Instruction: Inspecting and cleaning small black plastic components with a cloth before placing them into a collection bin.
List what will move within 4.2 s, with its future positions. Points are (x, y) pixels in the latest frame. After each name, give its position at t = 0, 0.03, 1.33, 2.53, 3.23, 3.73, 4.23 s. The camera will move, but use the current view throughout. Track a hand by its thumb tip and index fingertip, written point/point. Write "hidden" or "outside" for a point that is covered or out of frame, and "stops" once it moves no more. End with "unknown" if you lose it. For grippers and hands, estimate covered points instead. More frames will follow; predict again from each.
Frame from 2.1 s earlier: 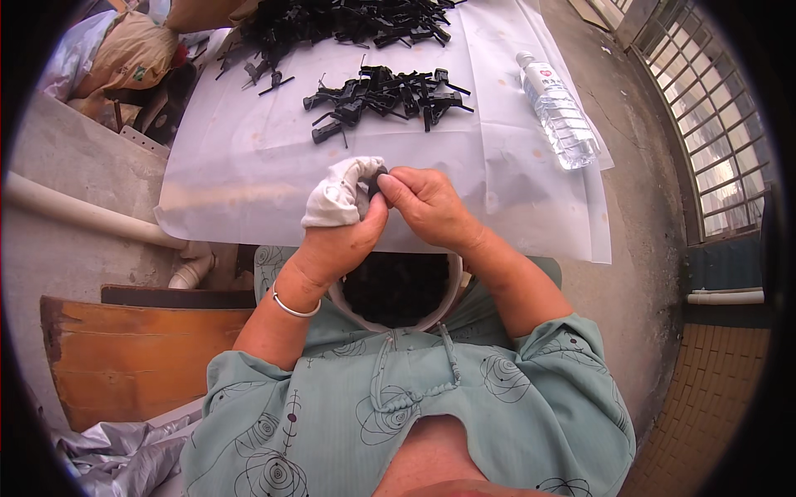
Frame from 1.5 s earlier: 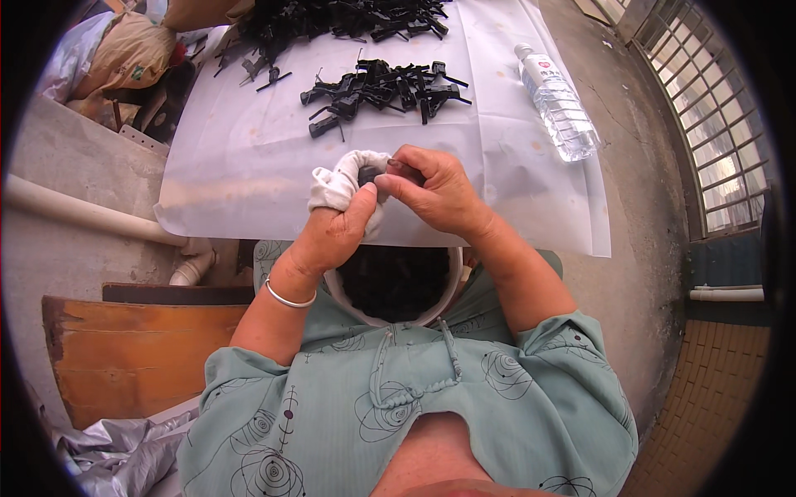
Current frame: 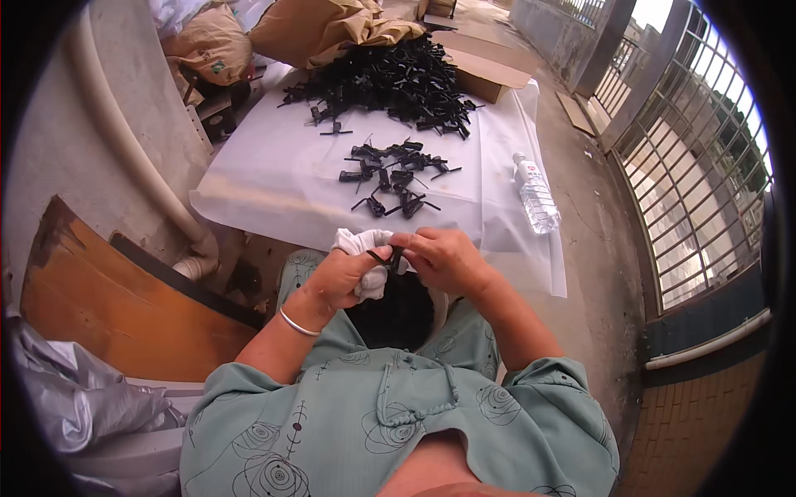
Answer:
black plastic component: (393, 260) (391, 262) (375, 245) (389, 253) hidden hidden hidden
black plastic component: (407, 200) (407, 200) (407, 200) (407, 200) (395, 230) (387, 220) (385, 224)
left hand: (385, 245)/(395, 243) (387, 251)/(396, 248) (381, 252)/(379, 228) (390, 262)/(394, 237) (394, 232)/(398, 219) (390, 231)/(391, 213) (389, 235)/(398, 224)
right hand: (411, 253)/(396, 237) (409, 257)/(394, 239) (392, 244)/(383, 247) (410, 222)/(416, 227) (399, 215)/(401, 220) (394, 226)/(394, 238) (392, 234)/(396, 232)

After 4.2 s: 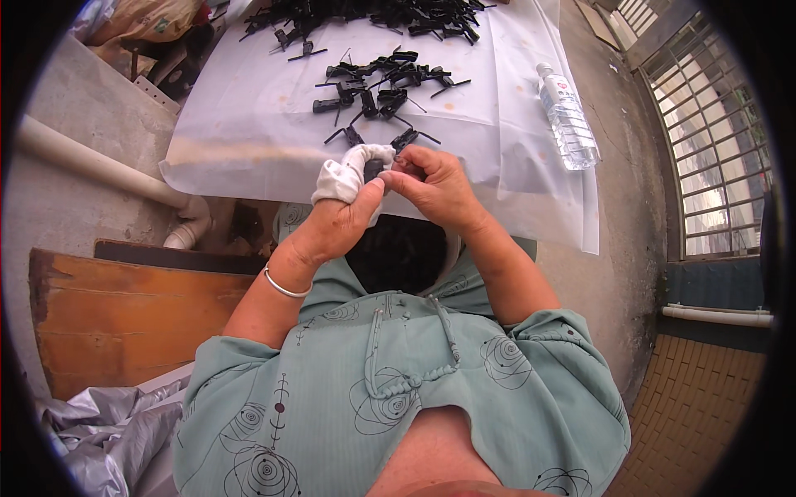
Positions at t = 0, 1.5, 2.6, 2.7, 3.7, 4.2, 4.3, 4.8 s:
black plastic component: (372, 169) (421, 212) hidden hidden hidden hidden hidden hidden
black plastic component: (403, 139) (432, 158) (373, 171) (374, 170) (367, 176) hidden hidden hidden
black plastic component: (353, 137) (353, 137) (353, 137) (353, 137) (353, 137) (359, 136) (356, 155) (382, 173)
left hand: (379, 182)/(391, 163) (398, 212)/(424, 198) (380, 178)/(380, 154) (381, 179)/(380, 154) (370, 187)/(373, 168) (332, 171)/(338, 148) (333, 162)/(343, 136) (381, 170)/(385, 154)
right hand: (385, 177)/(390, 172) (418, 161)/(425, 167) (382, 170)/(381, 183) (382, 171)/(380, 184) (371, 179)/(379, 192) (359, 149)/(373, 136) (365, 164)/(375, 148) (375, 183)/(384, 165)

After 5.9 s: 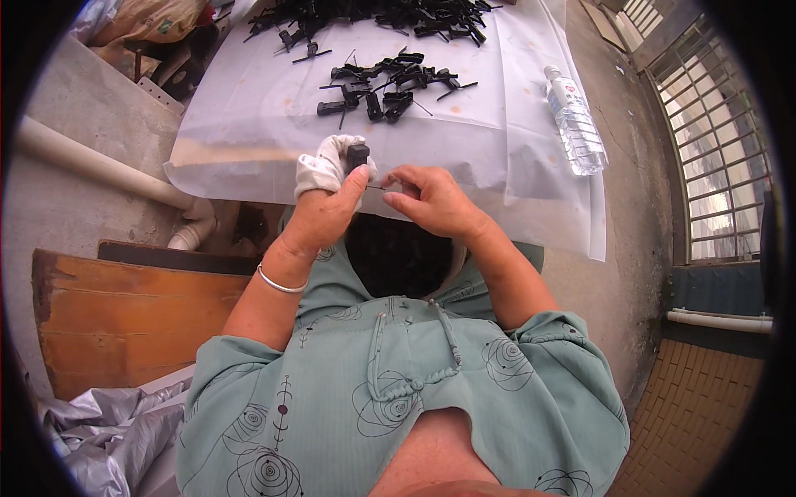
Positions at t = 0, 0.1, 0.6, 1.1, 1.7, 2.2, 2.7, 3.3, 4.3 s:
black plastic component: (357, 158) (352, 157) (370, 173) (379, 198) hidden hidden hidden hidden hidden
black plastic component: (397, 98) (397, 98) (397, 98) (397, 98) (409, 158) (421, 210) (392, 183) (381, 172) (383, 176)
left hand: (366, 168)/(363, 143) (364, 168)/(365, 143) (377, 181)/(385, 164) (378, 195)/(376, 163) (389, 180)/(407, 150) (401, 221)/(415, 187) (390, 187)/(392, 160) (385, 185)/(382, 157) (380, 188)/(392, 170)
right hand: (394, 185)/(395, 185) (395, 187)/(397, 183) (386, 175)/(391, 186) (417, 131)/(425, 135) (443, 143)/(450, 150) (404, 180)/(396, 195) (396, 165)/(411, 174) (386, 171)/(382, 192) (385, 179)/(389, 193)

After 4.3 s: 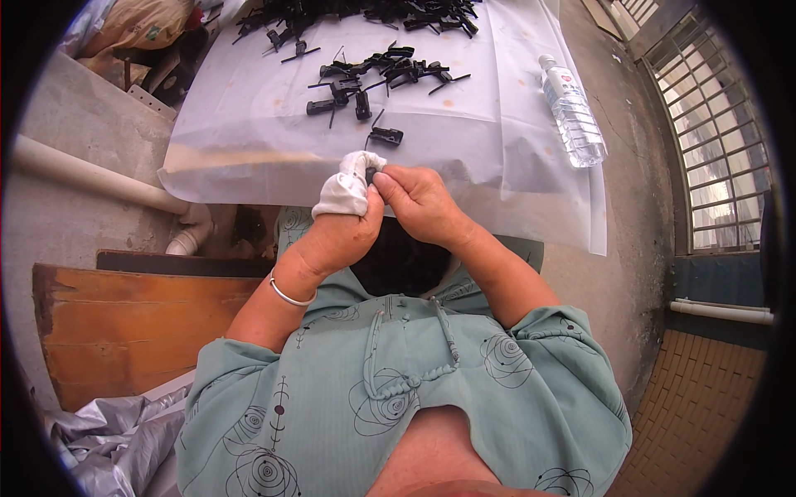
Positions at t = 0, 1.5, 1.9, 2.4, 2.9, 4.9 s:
black plastic component: (387, 135) (370, 163) (361, 162) (370, 169) (359, 179) hidden
left hand: (371, 188)/(382, 169) (375, 179)/(374, 153) (373, 173)/(368, 145) (377, 181)/(386, 159) (369, 192)/(371, 173) (379, 181)/(375, 156)
right hand: (376, 178)/(381, 192) (380, 172)/(386, 184) (386, 168)/(384, 176) (385, 177)/(391, 175) (368, 180)/(379, 194) (379, 170)/(382, 184)

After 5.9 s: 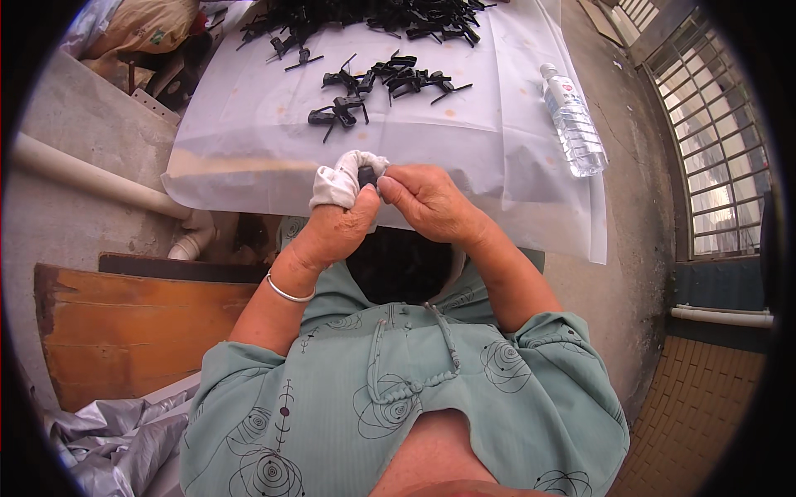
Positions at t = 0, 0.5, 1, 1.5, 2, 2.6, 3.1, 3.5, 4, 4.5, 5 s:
black plastic component: (367, 176) (361, 176) (372, 196) hidden hidden hidden hidden hidden hidden hidden hidden
black plastic component: (348, 102) (348, 102) (348, 102) (366, 139) (369, 166) (362, 164) (366, 173) (344, 162) (353, 170) (356, 176) (353, 189)
left hand: (370, 189)/(380, 167) (371, 188)/(379, 169) (378, 206)/(378, 168) (356, 159)/(351, 134) (378, 162)/(371, 147) (369, 176)/(368, 152) (373, 183)/(371, 157) (360, 175)/(353, 147) (355, 179)/(367, 151) (365, 186)/(372, 168) (363, 200)/(362, 174)
right hand: (380, 188)/(388, 191) (378, 182)/(385, 188) (376, 143)/(388, 143) (377, 145)/(389, 142) (376, 182)/(389, 175) (379, 171)/(389, 186) (374, 173)/(378, 191) (382, 184)/(385, 189) (390, 190)/(393, 184) (370, 180)/(378, 192) (364, 168)/(377, 177)

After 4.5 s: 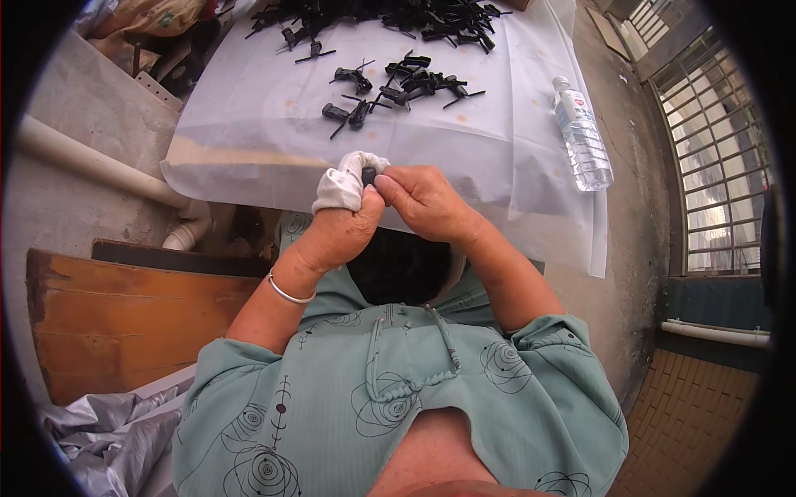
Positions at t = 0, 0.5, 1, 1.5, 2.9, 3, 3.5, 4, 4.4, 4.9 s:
black plastic component: (358, 116) (358, 116) (407, 119) (384, 177) (374, 169) (357, 155) (368, 168) (357, 177) hidden hidden
black plastic component: (335, 113) (335, 113) (335, 113) (335, 113) (335, 113) (335, 113) (335, 113) (335, 113) (335, 113) (355, 152)
left hand: (374, 187)/(382, 169) (371, 201)/(371, 174) (354, 175)/(360, 162) (381, 174)/(387, 160) (370, 185)/(370, 159) (368, 164)/(364, 138) (373, 182)/(384, 156) (365, 186)/(368, 165) (363, 197)/(369, 181) (349, 157)/(351, 141)
right hand: (380, 181)/(386, 194) (373, 168)/(385, 178) (394, 126)/(399, 114) (394, 181)/(392, 164) (379, 173)/(374, 188) (389, 179)/(388, 179) (380, 180)/(389, 187) (366, 180)/(371, 193) (369, 116)/(373, 113) (371, 185)/(372, 168)

